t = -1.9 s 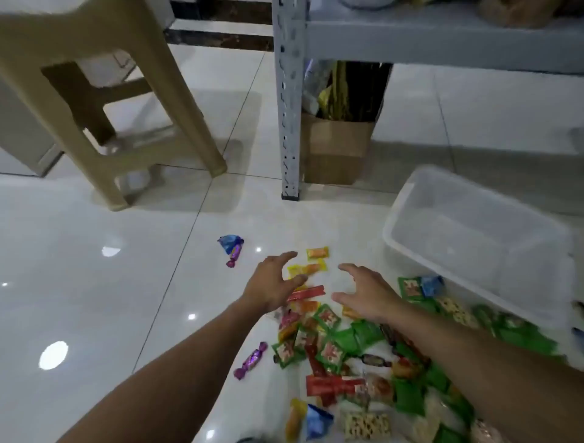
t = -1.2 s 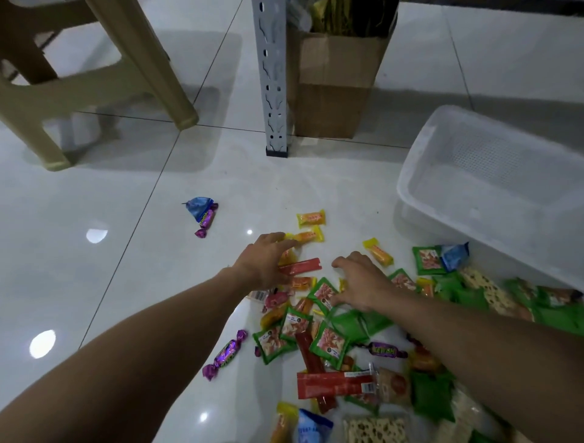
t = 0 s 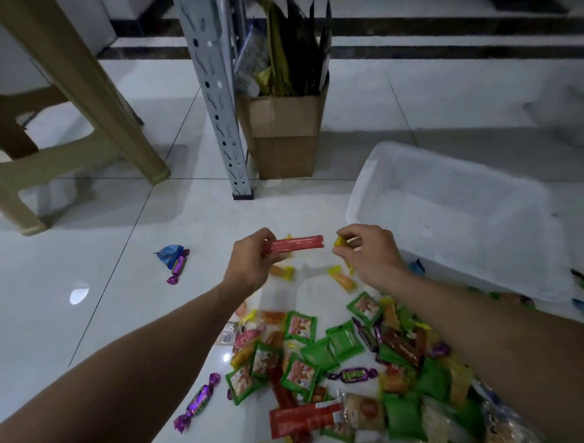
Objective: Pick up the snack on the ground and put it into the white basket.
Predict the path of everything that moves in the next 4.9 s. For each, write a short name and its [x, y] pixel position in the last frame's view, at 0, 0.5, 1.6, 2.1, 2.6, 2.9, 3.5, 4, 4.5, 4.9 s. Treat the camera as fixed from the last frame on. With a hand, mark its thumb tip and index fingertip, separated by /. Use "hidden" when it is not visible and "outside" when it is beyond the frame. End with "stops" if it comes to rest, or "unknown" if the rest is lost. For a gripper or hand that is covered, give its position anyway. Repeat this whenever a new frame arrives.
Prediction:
thin red snack stick: [295, 244] [400, 195] hidden [388, 225] stops
yellow wrapped candy: [342, 244] [439, 226] [438, 243] stops
blue triangular snack packet: [168, 255] [168, 255] [168, 255] [173, 254] [177, 253] [192, 256] [217, 249] [233, 250] [252, 228] [327, 197]
pair of yellow wrapped candies: [282, 271] [282, 271] [282, 271] [282, 271] [272, 255] [279, 264] [272, 278] [277, 276] [301, 245] [397, 200]
purple twist-wrapped candy: [179, 266] [179, 266] [179, 266] [179, 266] [179, 266] [190, 271] [200, 271] stops
left hand: [284, 254]/[275, 247] [397, 203]/[386, 197] [298, 205]/[281, 176] [190, 242]/[171, 214] [180, 257]/[178, 236] [184, 257]/[192, 247] [205, 252]/[212, 250] [225, 247]/[229, 244] [249, 226]/[253, 217] [330, 195]/[336, 184]
right hand: [332, 246]/[335, 232] [437, 207]/[446, 198] [343, 215]/[355, 189] [224, 237]/[235, 207] [250, 264]/[254, 232] [269, 275]/[271, 250] [270, 284]/[275, 266] [282, 278]/[280, 267] [302, 247]/[302, 240] [395, 198]/[407, 192]

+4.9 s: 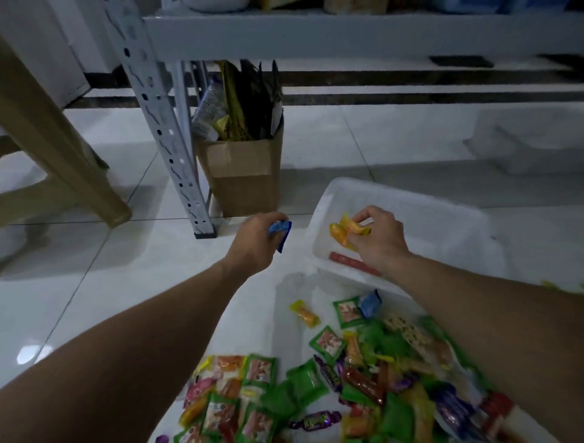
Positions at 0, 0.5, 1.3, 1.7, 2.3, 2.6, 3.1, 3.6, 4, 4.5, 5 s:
blue triangular snack packet: [280, 231] [347, 243] [336, 253] stops
pair of yellow wrapped candies: [347, 231] [398, 242] hidden hidden hidden hidden hidden hidden hidden [389, 277] [389, 277]
purple twist-wrapped candy: [153, 316] [153, 316] [153, 316] [153, 316] [153, 316] [153, 316] [157, 311] [183, 293] [271, 245] [352, 240] [374, 267]
orange candy with yellow ends: [192, 347] [192, 347] [192, 347] [192, 347] [192, 347] [190, 336] [206, 324] [234, 295] [323, 243] [397, 240] [377, 243]
left hand: [281, 229]/[286, 219] [349, 238]/[355, 233] [303, 241]/[293, 217] [204, 273]/[194, 246] [139, 330]/[130, 302] [143, 327]/[137, 302] [155, 314]/[157, 300] [175, 300]/[180, 284] [268, 251]/[272, 236] [352, 247]/[356, 233] [350, 247]/[344, 230]
right hand: [341, 229]/[351, 223] [398, 239]/[404, 233] [344, 241]/[358, 217] [249, 263]/[262, 230] [178, 348]/[186, 322] [186, 334]/[196, 312] [194, 332]/[202, 311] [220, 303]/[227, 287] [314, 248]/[325, 238] [394, 243]/[408, 233] [381, 243]/[392, 233]

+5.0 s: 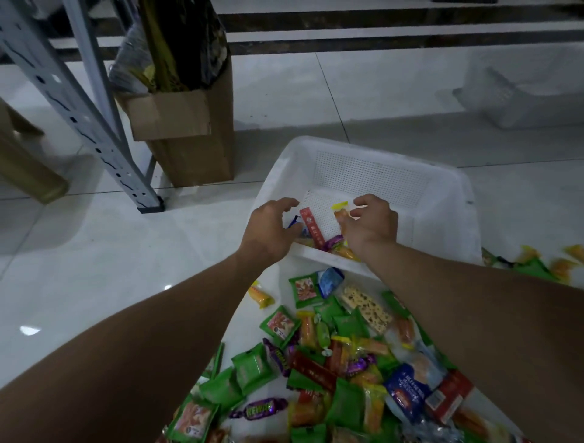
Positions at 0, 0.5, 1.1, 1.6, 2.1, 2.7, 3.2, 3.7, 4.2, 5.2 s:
orange candy with yellow ends: [342, 212] [326, 229] [326, 229] [326, 229] [326, 229] [326, 229] [326, 229] [326, 229] hidden hidden
clear silver snack packet: [119, 370] [119, 370] [119, 370] [113, 368] [133, 350] [149, 265] [272, 197] [321, 216] [323, 236] [323, 236]
orange candy with yellow ends: [170, 350] [170, 350] [170, 350] [160, 342] [160, 310] [188, 250] [314, 202] [362, 218] [357, 217] hidden
left hand: [301, 220]/[297, 199] [188, 233]/[176, 208] [59, 386]/[48, 358] [66, 390]/[56, 359] [113, 363]/[110, 339] [142, 283]/[128, 264] [278, 213]/[266, 191] [321, 227]/[318, 210] [316, 219]/[310, 197] [75, 376]/[58, 345]
right hand: [339, 214]/[353, 201] [217, 218]/[238, 194] [133, 354]/[141, 316] [156, 352]/[159, 341] [148, 321]/[154, 305] [177, 260]/[182, 244] [312, 206]/[318, 192] [365, 218]/[363, 217] [357, 214]/[359, 212] [106, 375]/[127, 323]

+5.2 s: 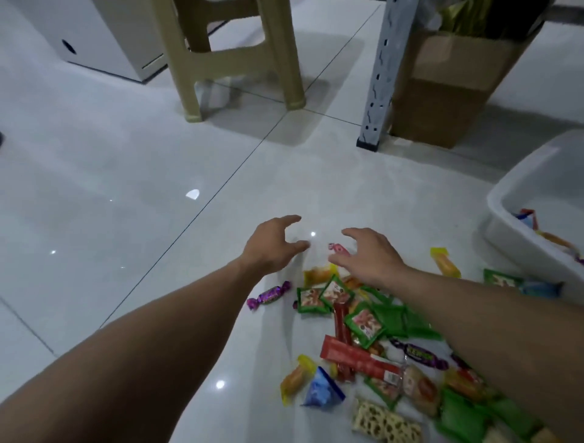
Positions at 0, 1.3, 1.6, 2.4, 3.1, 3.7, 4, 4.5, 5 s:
purple twist-wrapped candy: [268, 295] [358, 207] [461, 191] [553, 223] stops
yellow and pink wrapped candies: [324, 268] [409, 207] [571, 206] outside outside stops
green square snack packet: [311, 299] [311, 299] [311, 299] [311, 299] [311, 299] [311, 299] [314, 299] [313, 294] [334, 244]
green square snack packet: [335, 292] [335, 292] [335, 292] [335, 292] [335, 292] [335, 292] [335, 287] [339, 281] [378, 240]
left hand: [309, 240]/[299, 214] [358, 221]/[352, 216] [478, 204]/[469, 199] outside/[576, 193] [395, 191]/[380, 166] [320, 271]/[314, 237] [314, 301]/[315, 270] [317, 297]/[308, 280] [336, 249]/[335, 236]
right hand: [327, 252]/[342, 225] [395, 214]/[411, 209] [556, 206]/outside outside [485, 226]/[512, 206] [331, 292]/[341, 252] [331, 298]/[337, 264] [333, 291]/[346, 277] [368, 246]/[378, 237]

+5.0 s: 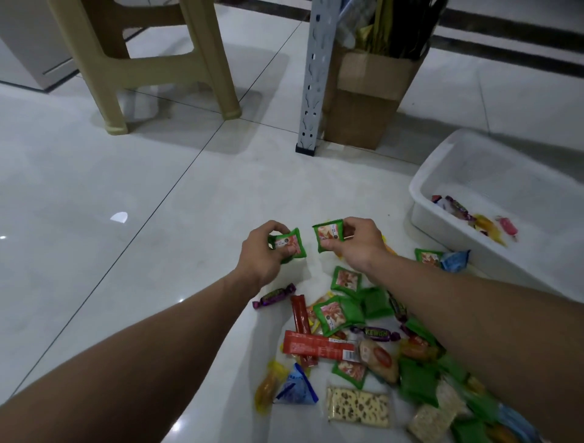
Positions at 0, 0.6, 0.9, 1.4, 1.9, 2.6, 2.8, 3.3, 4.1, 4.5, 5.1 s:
green square snack packet: [288, 245] [409, 198] [451, 202] [460, 210] stops
green square snack packet: [328, 235] [475, 198] [512, 204] [515, 217] [505, 223] [492, 231] stops
purple twist-wrapped candy: [274, 296] [274, 296] [274, 296] [274, 296] [274, 296] [274, 296] [274, 296] [280, 282] [301, 259] [386, 213] outside
pair of green snack packets: [339, 299] [339, 299] [339, 299] [339, 299] [339, 299] [339, 299] [339, 299] [336, 294] [341, 274] [388, 227] [514, 196]
left hand: [292, 249]/[290, 237] [424, 204]/[427, 189] [474, 202]/[481, 190] [485, 196]/[479, 179] [443, 182]/[429, 148] [315, 284]/[305, 242] [313, 313]/[296, 262] [289, 301]/[284, 274] [295, 271]/[302, 254] [342, 231]/[349, 215] [469, 191]/[474, 173]
right hand: [321, 242]/[328, 233] [465, 195]/[470, 194] [510, 202]/[516, 200] [522, 214]/[529, 213] [492, 196]/[504, 181] [339, 272]/[353, 242] [321, 316]/[334, 261] [321, 310]/[333, 265] [329, 286]/[345, 259] [373, 233]/[392, 211] [499, 197]/[524, 182]

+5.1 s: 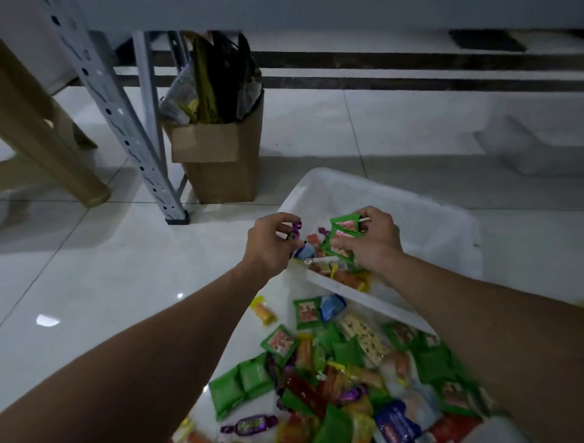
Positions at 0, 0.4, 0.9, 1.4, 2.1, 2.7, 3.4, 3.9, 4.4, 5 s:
purple twist-wrapped candy: [295, 232] [329, 229] hidden hidden hidden hidden hidden hidden hidden hidden
pair of green snack packets: [344, 235] [380, 235] [363, 262] stops
dark red snack stick: [154, 430] [154, 430] [154, 430] [154, 430] [154, 430] [150, 425] [162, 375] [250, 280] [326, 242] [320, 251]
orange candy with yellow ends: [176, 406] [176, 406] [176, 406] [176, 406] [176, 406] [187, 382] [209, 324] [305, 250] [375, 236] hidden
left hand: [301, 241]/[302, 222] [319, 234]/[329, 222] [315, 225]/[309, 204] [215, 259]/[204, 231] [128, 384]/[124, 347] [145, 427]/[138, 389] [154, 357]/[153, 344] [246, 259]/[250, 243] [319, 227]/[327, 210] [294, 223]/[287, 204]
right hand: [329, 241]/[347, 221] [368, 245]/[382, 227] [359, 234]/[375, 212] [267, 254]/[291, 224] [151, 402]/[184, 355] [186, 389]/[197, 368] [204, 328]/[212, 317] [298, 251]/[308, 244] [365, 237]/[376, 227] [346, 233]/[358, 216]

